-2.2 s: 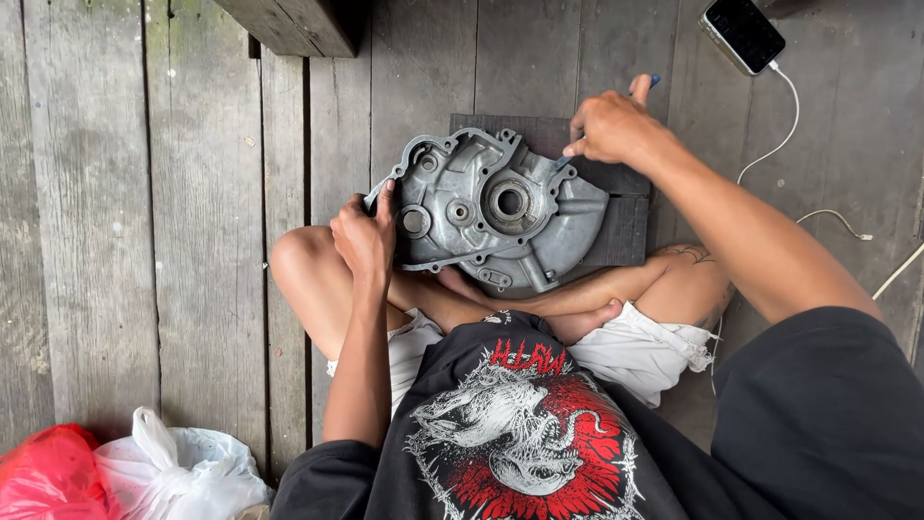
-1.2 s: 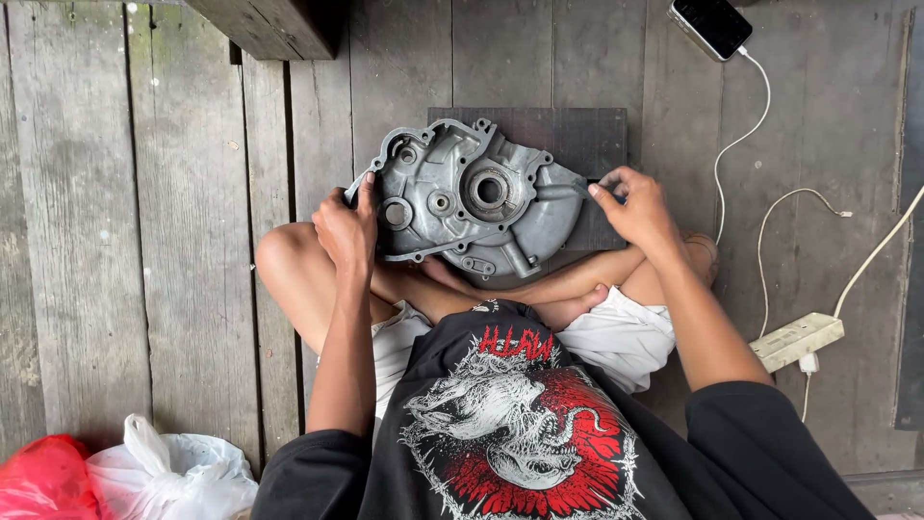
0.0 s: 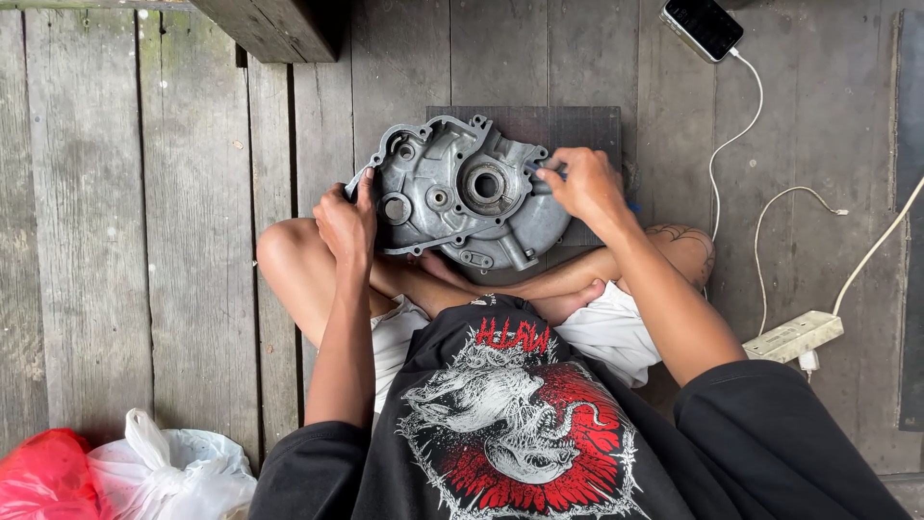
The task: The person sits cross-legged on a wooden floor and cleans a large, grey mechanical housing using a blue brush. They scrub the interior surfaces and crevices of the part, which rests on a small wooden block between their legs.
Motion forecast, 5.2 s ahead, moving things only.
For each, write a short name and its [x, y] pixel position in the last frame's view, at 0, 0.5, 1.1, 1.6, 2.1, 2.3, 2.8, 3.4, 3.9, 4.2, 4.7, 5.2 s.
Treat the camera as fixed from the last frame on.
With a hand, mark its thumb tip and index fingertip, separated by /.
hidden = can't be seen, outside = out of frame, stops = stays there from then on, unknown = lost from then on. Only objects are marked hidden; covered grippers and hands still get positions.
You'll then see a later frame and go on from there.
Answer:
blue brush: [577, 176] [597, 190] [599, 232] [575, 257] [583, 237] [555, 241] [582, 246] [561, 259] [554, 280] [552, 286] [553, 277] [560, 278]
right hand: [548, 176]/[550, 173] [576, 188]/[575, 185] [561, 221]/[563, 215] [539, 244]/[543, 236] [554, 222]/[558, 216] [537, 238]/[540, 231] [559, 232]/[563, 227] [546, 257]/[552, 224] [548, 277]/[558, 246] [548, 277]/[544, 259] [554, 271]/[544, 271] [564, 277]/[554, 282]

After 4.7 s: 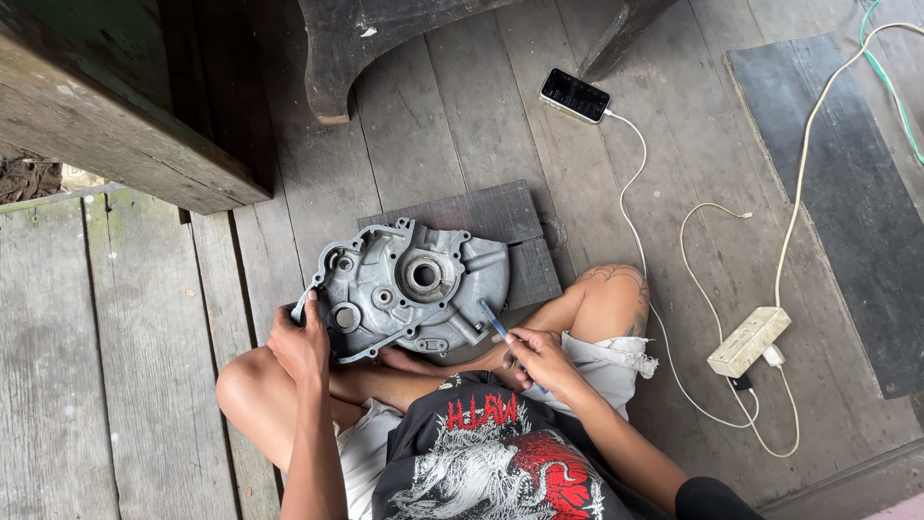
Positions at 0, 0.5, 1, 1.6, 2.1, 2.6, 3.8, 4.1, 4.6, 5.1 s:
blue brush: [511, 342] [518, 342] [516, 346] [503, 333] [502, 334] [502, 332] [501, 326] [507, 333] [511, 340] [513, 349]
right hand: [509, 337]/[502, 339] [522, 340]/[515, 348] [520, 348]/[526, 374] [505, 335]/[508, 353] [503, 337]/[504, 351] [504, 332]/[509, 353] [502, 328]/[506, 349] [507, 334]/[513, 358] [512, 342]/[519, 368] [518, 353]/[521, 376]

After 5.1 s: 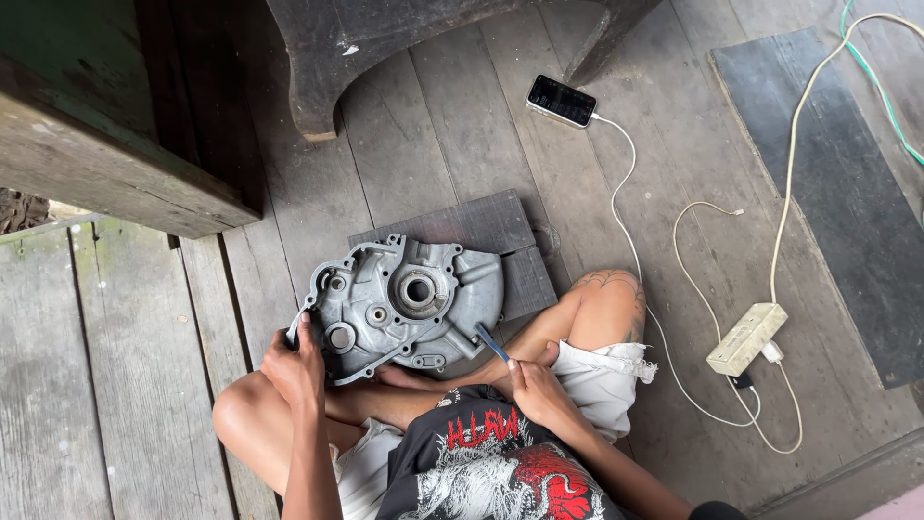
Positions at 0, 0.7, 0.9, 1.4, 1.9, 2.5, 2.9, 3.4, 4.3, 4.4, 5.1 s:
blue brush: [508, 360] [496, 336] [498, 335] [494, 329] [490, 327] [493, 338] [496, 338] [494, 336] [512, 354] [502, 340] [519, 306]
right hand: [514, 363]/[518, 386] [498, 338]/[506, 365] [499, 337]/[507, 363] [496, 329]/[504, 356] [490, 327]/[495, 353] [499, 338]/[505, 366] [497, 339]/[504, 367] [494, 337]/[499, 364] [517, 355]/[522, 382] [503, 340]/[506, 368] [520, 310]/[527, 311]

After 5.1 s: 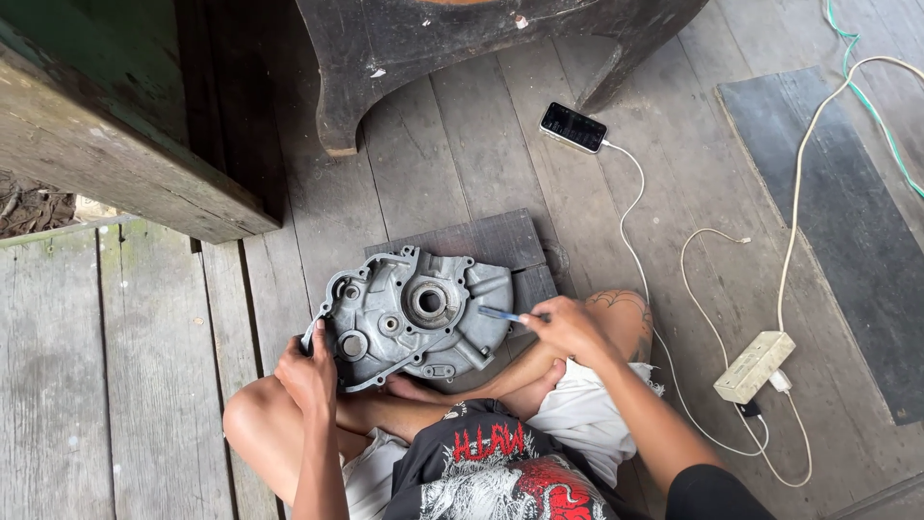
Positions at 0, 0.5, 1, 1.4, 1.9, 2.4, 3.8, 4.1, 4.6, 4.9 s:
blue brush: [525, 319] [537, 305] [533, 280] [520, 275] [517, 280] [536, 289] [513, 342] [508, 340] [502, 336] [505, 348]
left hand: [319, 323]/[314, 342] [318, 327]/[314, 344] [322, 325]/[317, 343] [321, 323]/[316, 342] [320, 324]/[315, 342] [321, 326]/[316, 346] [321, 328]/[317, 347] [322, 328]/[317, 347] [325, 328]/[319, 347] [324, 331]/[320, 361]
right hand: [527, 323]/[533, 325] [544, 307]/[549, 308] [540, 280]/[546, 278] [528, 273]/[534, 275] [523, 279]/[526, 288] [542, 292]/[545, 296] [519, 356]/[503, 330] [515, 359]/[495, 322] [501, 351]/[495, 321] [506, 366]/[491, 332]

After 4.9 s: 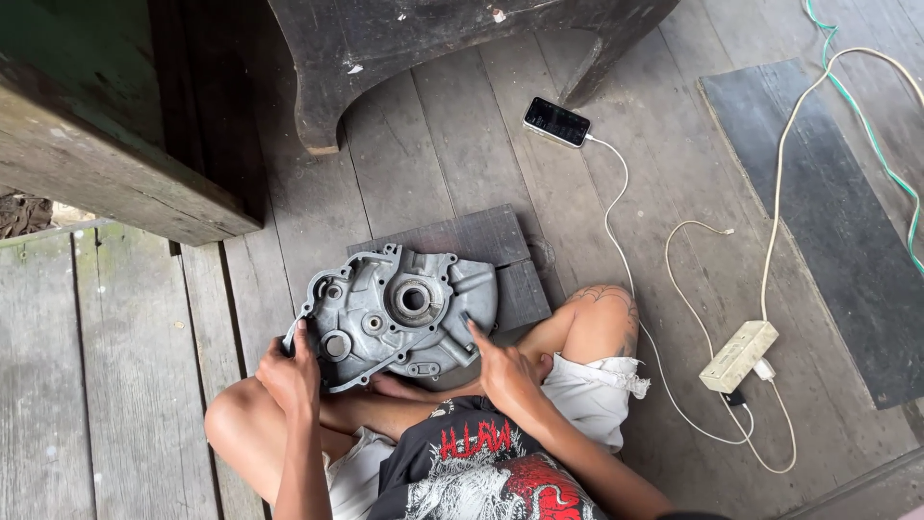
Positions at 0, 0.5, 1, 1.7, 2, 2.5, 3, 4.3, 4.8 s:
blue brush: [484, 339] [488, 342] [483, 336] [483, 321] [466, 302] [463, 323] [468, 335] [452, 334] [447, 334]
right hand: [485, 358]/[470, 324] [495, 360]/[478, 328] [488, 354]/[469, 325] [492, 336]/[473, 313] [478, 318]/[457, 295] [469, 338]/[449, 314] [474, 344]/[453, 324] [460, 351]/[441, 326] [452, 348]/[437, 329]

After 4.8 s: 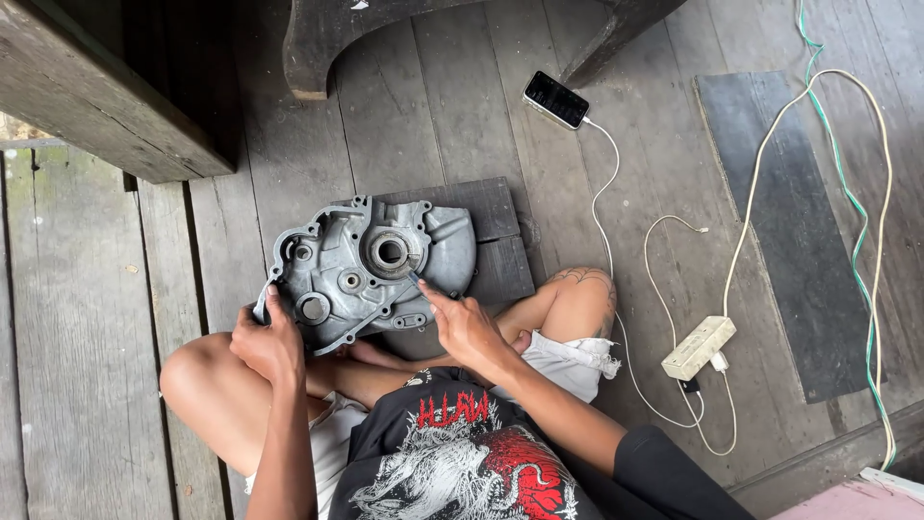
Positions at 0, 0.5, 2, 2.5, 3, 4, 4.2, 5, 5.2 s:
right hand: [438, 309]/[421, 290] [438, 307]/[422, 291] [453, 311]/[437, 296] [450, 315]/[431, 298] [451, 304]/[430, 282] [453, 311]/[434, 292] [452, 308]/[434, 291] [452, 313]/[433, 294] [449, 314]/[436, 303]

